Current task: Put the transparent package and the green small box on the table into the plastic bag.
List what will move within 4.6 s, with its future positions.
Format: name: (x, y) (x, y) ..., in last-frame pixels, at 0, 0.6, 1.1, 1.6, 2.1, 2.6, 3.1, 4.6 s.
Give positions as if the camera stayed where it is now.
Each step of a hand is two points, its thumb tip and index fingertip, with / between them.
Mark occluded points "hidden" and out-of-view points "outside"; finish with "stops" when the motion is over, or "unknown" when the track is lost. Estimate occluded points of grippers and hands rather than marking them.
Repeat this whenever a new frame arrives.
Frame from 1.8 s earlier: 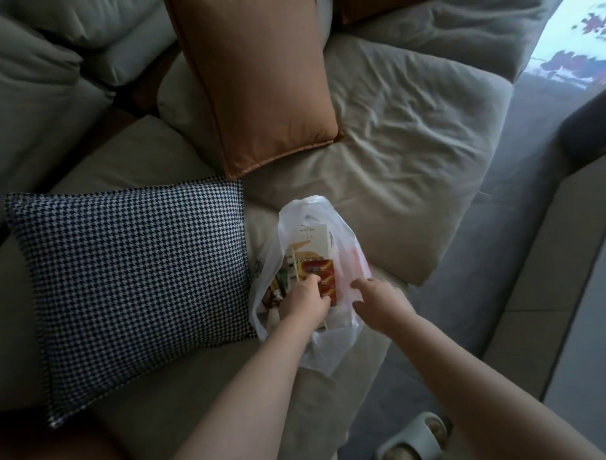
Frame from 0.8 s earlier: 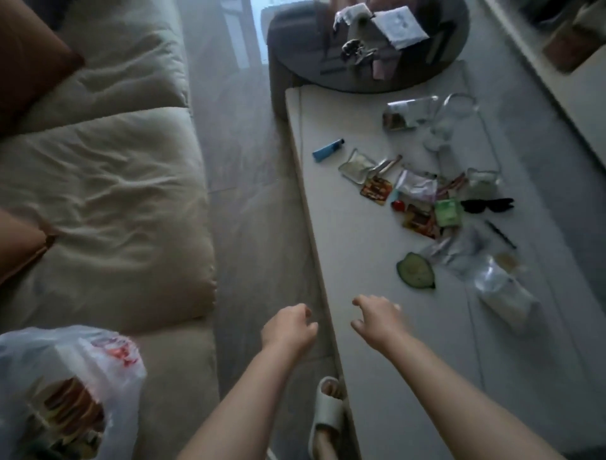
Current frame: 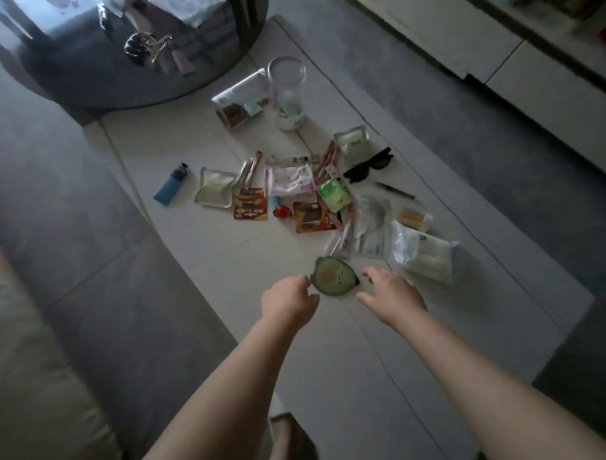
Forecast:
small clear wrapped stick: (334, 244) (334, 244) (336, 236) (317, 222) (313, 233) (297, 233) (282, 254) outside
pink stick packets: (347, 234) (347, 234) (348, 228) (352, 224) (358, 223) (329, 211) (335, 232) outside
left hand: (317, 290)/(309, 282) (335, 245)/(325, 235) (328, 239)/(325, 236) (312, 225)/(310, 223) (311, 234)/(308, 236) (298, 235)/(294, 233) (289, 251)/(279, 253) outside
right hand: (356, 287)/(362, 271) (347, 236)/(353, 236) (348, 229)/(357, 231) (347, 226)/(358, 231) (350, 226)/(354, 228) (332, 220)/(336, 213) (335, 244)/(339, 242) outside

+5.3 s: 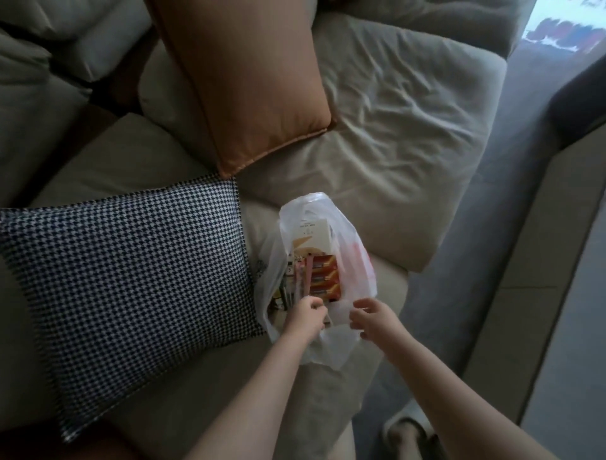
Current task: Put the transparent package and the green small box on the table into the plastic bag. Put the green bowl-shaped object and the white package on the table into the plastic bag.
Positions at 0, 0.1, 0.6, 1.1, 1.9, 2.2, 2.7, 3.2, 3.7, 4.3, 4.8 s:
green avocado-shaped case: outside outside outside outside outside outside outside outside (537, 322) (323, 298) (296, 258)
white soft package: outside outside outside outside outside outside outside outside outside (378, 304) (314, 259)
left hand: (323, 305)/(322, 297) (345, 305)/(343, 297) (511, 366)/(498, 352) outside outside outside outside outside (569, 318)/(543, 310) (313, 289)/(307, 282) (292, 254)/(289, 242)
right hand: (351, 313)/(351, 307) (371, 316)/(370, 309) (564, 384)/(554, 380) outside outside outside outside outside outside (371, 293)/(381, 283) (334, 249)/(347, 225)

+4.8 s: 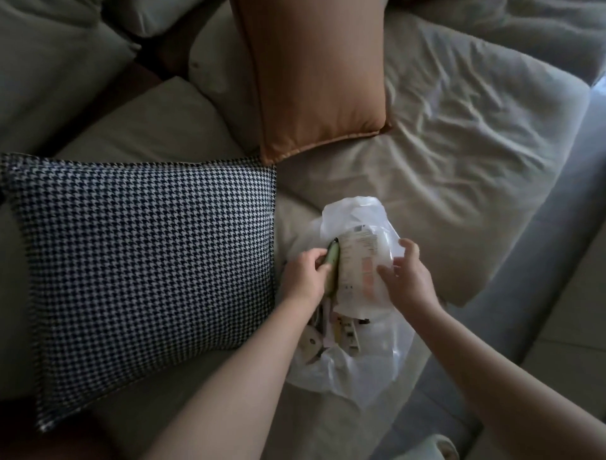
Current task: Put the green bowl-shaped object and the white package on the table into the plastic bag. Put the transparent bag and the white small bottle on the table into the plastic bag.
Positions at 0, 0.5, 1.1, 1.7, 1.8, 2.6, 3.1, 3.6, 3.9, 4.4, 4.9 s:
green avocado-shaped case: (330, 267) (327, 250) hidden hidden hidden hidden hidden hidden hidden hidden hidden
white soft package: (364, 273) (350, 260) (313, 263) (312, 266) stops
left hand: (330, 262)/(327, 248) (325, 232)/(328, 218) (298, 235)/(298, 210) (344, 267)/(344, 241) (378, 286)/(376, 258) outside outside outside outside outside outside
right hand: (381, 265)/(398, 240) (337, 281)/(337, 242) (338, 317)/(324, 283) (423, 371)/(412, 324) (449, 387)/(439, 336) outside outside outside outside outside outside

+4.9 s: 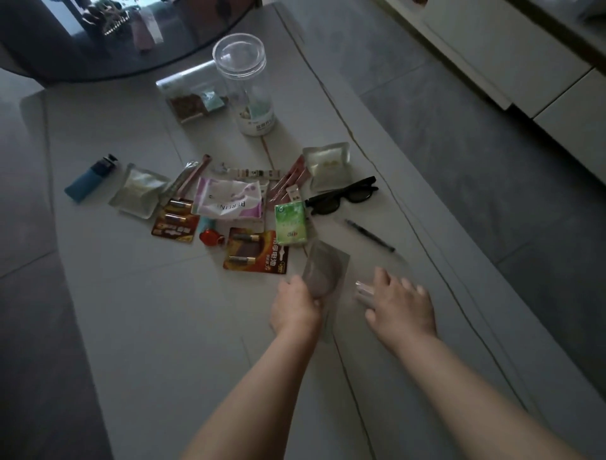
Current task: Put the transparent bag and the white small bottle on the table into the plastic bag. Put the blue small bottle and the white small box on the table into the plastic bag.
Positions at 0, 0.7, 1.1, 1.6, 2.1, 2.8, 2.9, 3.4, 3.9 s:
flat transparent pouch: (324, 283) outside outside hidden outside outside outside outside outside
small toothpick bottle with white cap: (369, 295) outside outside hidden outside outside outside outside outside
left hand: (316, 297)/(301, 286) outside unknown
right hand: (366, 301)/(375, 269) outside/(253, 454) outside unknown

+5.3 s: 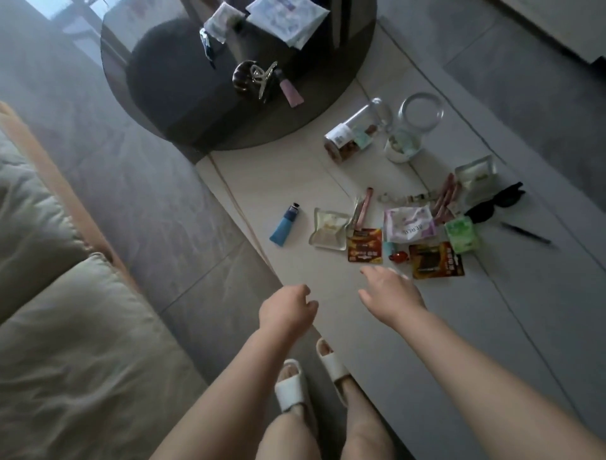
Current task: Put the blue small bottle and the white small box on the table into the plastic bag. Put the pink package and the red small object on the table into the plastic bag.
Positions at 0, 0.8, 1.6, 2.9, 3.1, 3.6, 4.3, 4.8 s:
blue tube with black cap: (285, 225) (295, 214) (360, 235) outside outside outside outside outside
silver-white sachet: (330, 230) (326, 223) (409, 255) outside outside outside outside outside
left hand: (314, 296)/(308, 287) (296, 215)/(291, 205) (384, 223)/(378, 203) outside outside outside outside outside
right hand: (360, 283)/(363, 268) (313, 231)/(344, 222) (409, 241)/(444, 245) outside outside outside outside outside

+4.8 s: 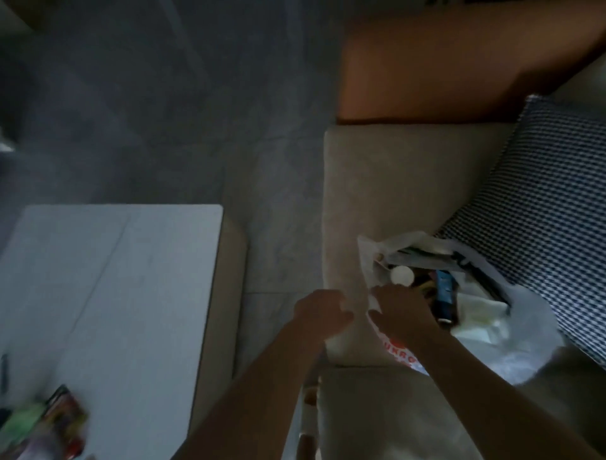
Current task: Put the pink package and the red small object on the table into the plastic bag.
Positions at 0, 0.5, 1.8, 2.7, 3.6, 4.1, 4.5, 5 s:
pink and white BERLIN pack: (40, 446) (40, 446) outside outside outside (44, 417) (105, 346) (267, 287)
small red keychain ornament: (74, 448) (74, 448) hidden (73, 451) (63, 431) (82, 385) (158, 319) (319, 287)
left hand: (352, 308)/(343, 298) (178, 383)/(181, 371) outside outside outside (3, 451)/(11, 438) (66, 365)/(65, 368) (246, 289)/(240, 291)
right hand: (367, 303)/(369, 286) (204, 367)/(202, 343) outside/(30, 458) (57, 459)/(56, 444) (48, 440)/(50, 430) (67, 393)/(72, 383) (140, 327)/(146, 315) (303, 284)/(317, 282)

